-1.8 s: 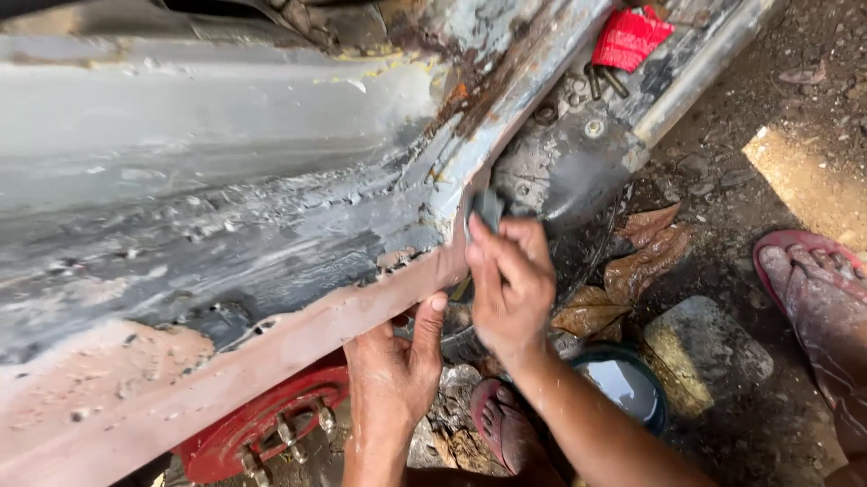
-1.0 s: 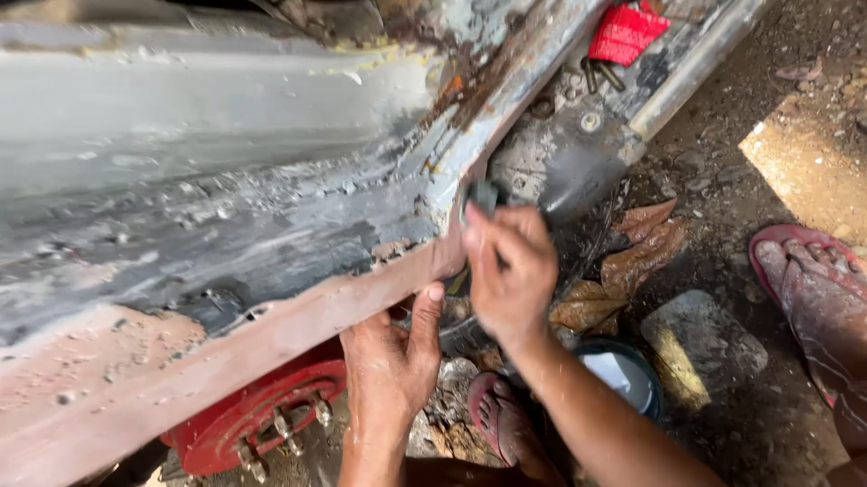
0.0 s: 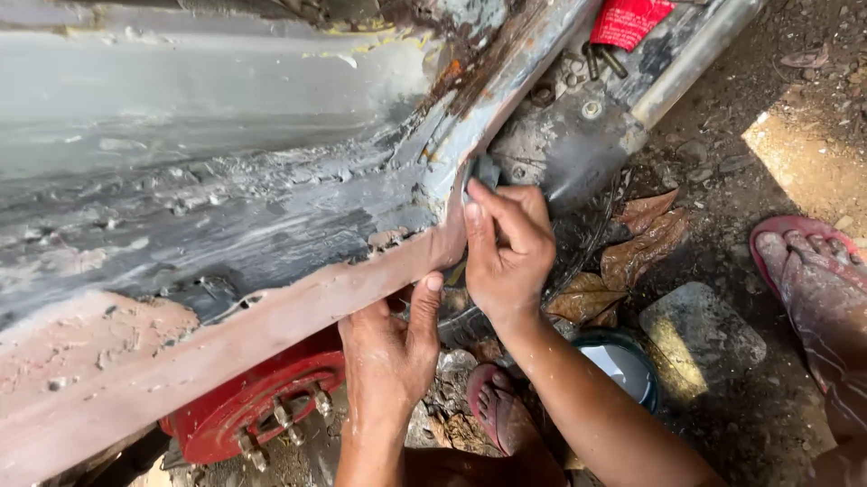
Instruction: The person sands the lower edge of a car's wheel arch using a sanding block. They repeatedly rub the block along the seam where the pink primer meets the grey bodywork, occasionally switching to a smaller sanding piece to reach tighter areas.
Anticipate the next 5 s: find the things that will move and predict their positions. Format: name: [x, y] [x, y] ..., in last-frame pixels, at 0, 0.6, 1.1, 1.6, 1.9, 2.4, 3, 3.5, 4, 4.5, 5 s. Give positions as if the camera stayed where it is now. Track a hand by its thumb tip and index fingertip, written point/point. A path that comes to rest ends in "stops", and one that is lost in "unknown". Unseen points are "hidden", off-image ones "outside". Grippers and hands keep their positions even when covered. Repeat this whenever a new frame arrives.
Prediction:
folded dark grey sandpaper: [482, 173] [467, 173] [458, 219] [459, 185] [454, 181] [455, 205] [447, 218] [454, 209] [455, 204] [454, 227] [452, 203]
left hand: [430, 281]/[410, 266] [435, 285]/[418, 265] [432, 280]/[413, 262] [434, 279]/[414, 261] [433, 284]/[415, 263] [437, 288]/[416, 264] [435, 283]/[415, 264] [436, 280]/[420, 259] [437, 284]/[421, 261] [430, 278]/[420, 275] [441, 283]/[436, 278]
right hand: [472, 208]/[470, 186] [468, 198]/[464, 191] [454, 240]/[452, 234] [459, 209]/[454, 204] [463, 203]/[457, 197] [459, 222]/[491, 177] [461, 231]/[467, 222] [470, 210]/[469, 212] [467, 206]/[469, 207] [462, 234]/[464, 235] [467, 205]/[464, 206]

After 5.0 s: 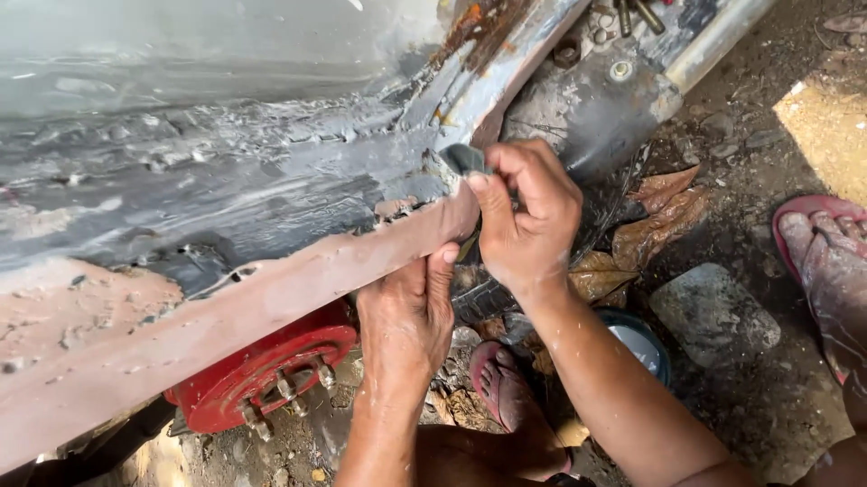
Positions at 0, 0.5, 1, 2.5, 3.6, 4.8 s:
folded dark grey sandpaper: [463, 160] [460, 181] [461, 187] [456, 154] [453, 190] [507, 155]
left hand: [448, 250]/[442, 244] [446, 256]/[447, 241] [445, 248]/[444, 264] [440, 247]/[440, 233] [444, 246]/[442, 227] [442, 239]/[442, 244]
right hand: [479, 163]/[476, 163] [479, 183]/[472, 184] [474, 191]/[468, 195] [476, 160]/[470, 163] [473, 193]/[462, 196] [511, 167]/[521, 166]

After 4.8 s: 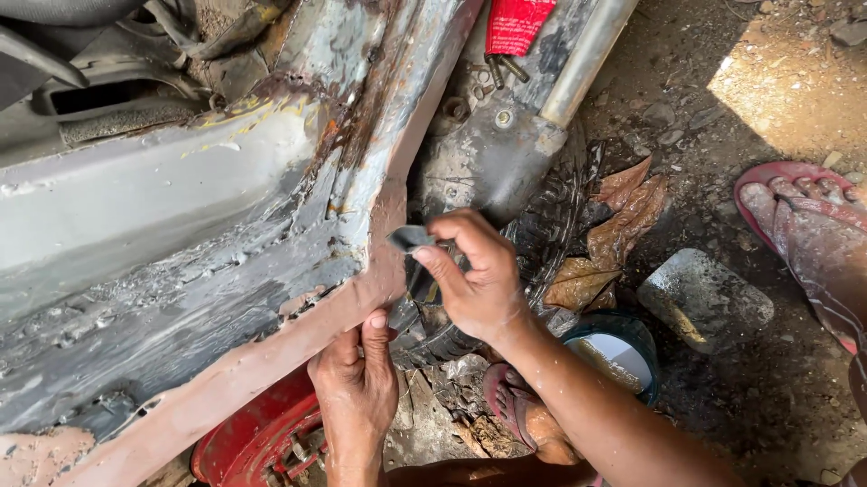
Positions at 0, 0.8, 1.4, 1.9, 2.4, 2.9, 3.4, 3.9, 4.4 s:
folded dark grey sandpaper: [410, 238] [382, 241] [395, 255] [357, 262] [391, 257] [362, 268] [366, 268] [383, 267] [346, 272]
right hand: [417, 247]/[425, 245] [397, 243]/[392, 241] [407, 257]/[405, 249] [375, 259]/[371, 252] [394, 258]/[391, 249] [390, 257]/[372, 260] [388, 263]/[370, 259] [386, 267]/[384, 257] [364, 272]/[360, 262]

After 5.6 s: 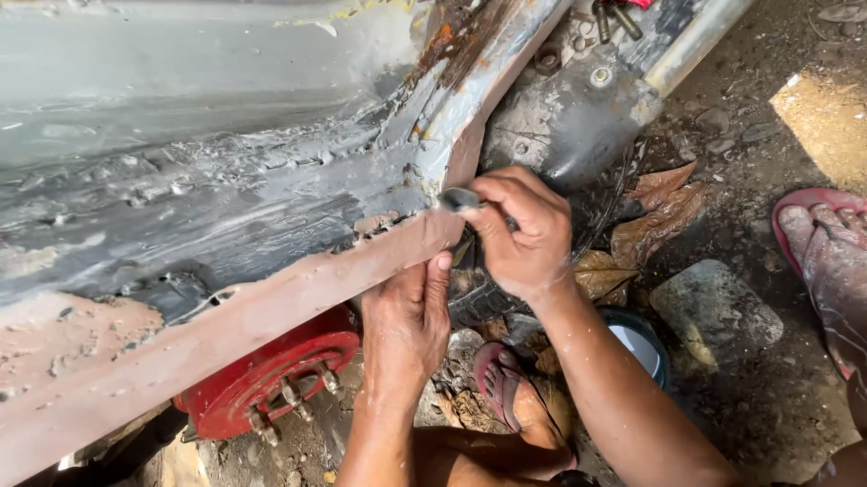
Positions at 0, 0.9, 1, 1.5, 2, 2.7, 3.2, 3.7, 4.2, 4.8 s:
folded dark grey sandpaper: [458, 199] [492, 156] [489, 161] [458, 183] [439, 184] [463, 145] [483, 110] [458, 143] [529, 129] [449, 298]
left hand: [446, 254]/[449, 278] [453, 265]/[440, 262] [428, 262]/[421, 281] [430, 260]/[411, 244] [425, 256]/[407, 248] [420, 261]/[404, 245] [418, 263]/[401, 245] [422, 264]/[403, 247] [445, 281]/[431, 270] [477, 331]/[458, 298]
right hand: [465, 197]/[461, 195] [496, 183]/[502, 164] [494, 179]/[501, 168] [469, 187]/[469, 172] [456, 182]/[450, 171] [466, 150]/[459, 145] [469, 122]/[472, 116] [465, 143]/[469, 130] [510, 162]/[517, 149] [459, 291]/[447, 282]

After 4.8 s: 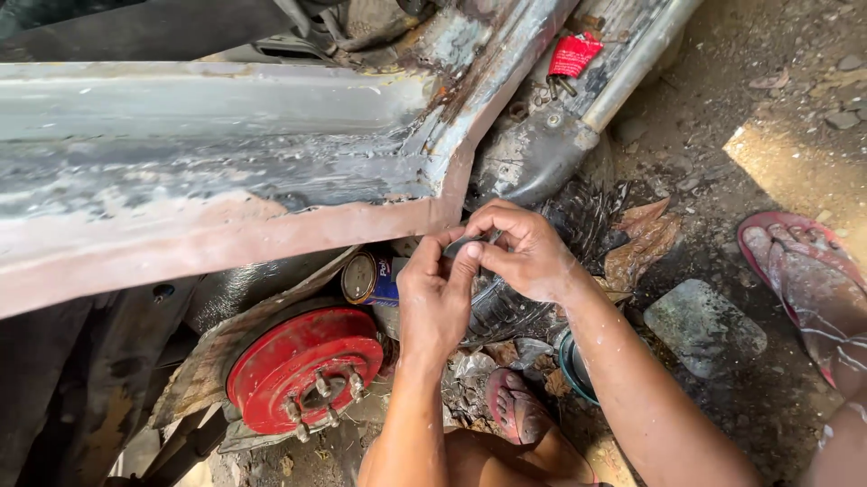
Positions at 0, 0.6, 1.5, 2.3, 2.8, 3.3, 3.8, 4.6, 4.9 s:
folded dark grey sandpaper: [465, 245] [479, 162] [472, 182] hidden hidden hidden hidden hidden hidden
left hand: [478, 253]/[468, 238] [465, 191]/[477, 174] [462, 174]/[451, 175] [460, 174]/[451, 169] [457, 172]/[450, 187] [480, 168]/[469, 174] [459, 162]/[443, 180] [462, 175]/[450, 179] [467, 174]/[452, 178]
right hand: [473, 250]/[465, 242] [472, 178]/[465, 172] [477, 204]/[485, 188] [456, 216]/[466, 208] [469, 209]/[513, 171] [465, 216]/[520, 159] [455, 217]/[506, 147] [461, 218]/[523, 145] [461, 218]/[524, 147]

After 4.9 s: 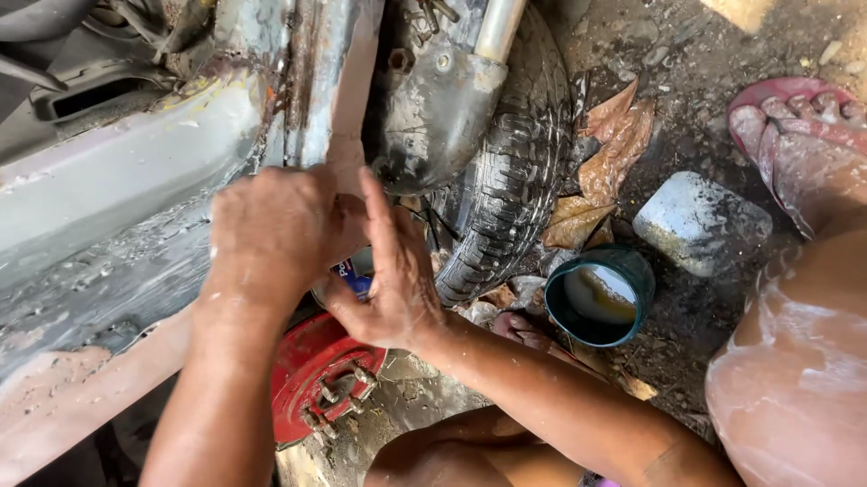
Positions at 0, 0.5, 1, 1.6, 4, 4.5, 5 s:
folded dark grey sandpaper: hidden hidden hidden hidden [334, 221] [337, 216] [350, 238]
left hand: [334, 210]/[325, 216] [354, 212]/[352, 219] [352, 208]/[329, 211] [349, 192]/[337, 205] [331, 230]/[339, 217] [335, 228]/[343, 217] [348, 248]/[365, 232]
right hand: [334, 277]/[374, 167] [355, 271]/[394, 173] [344, 271]/[393, 176] [388, 264]/[403, 188] unknown

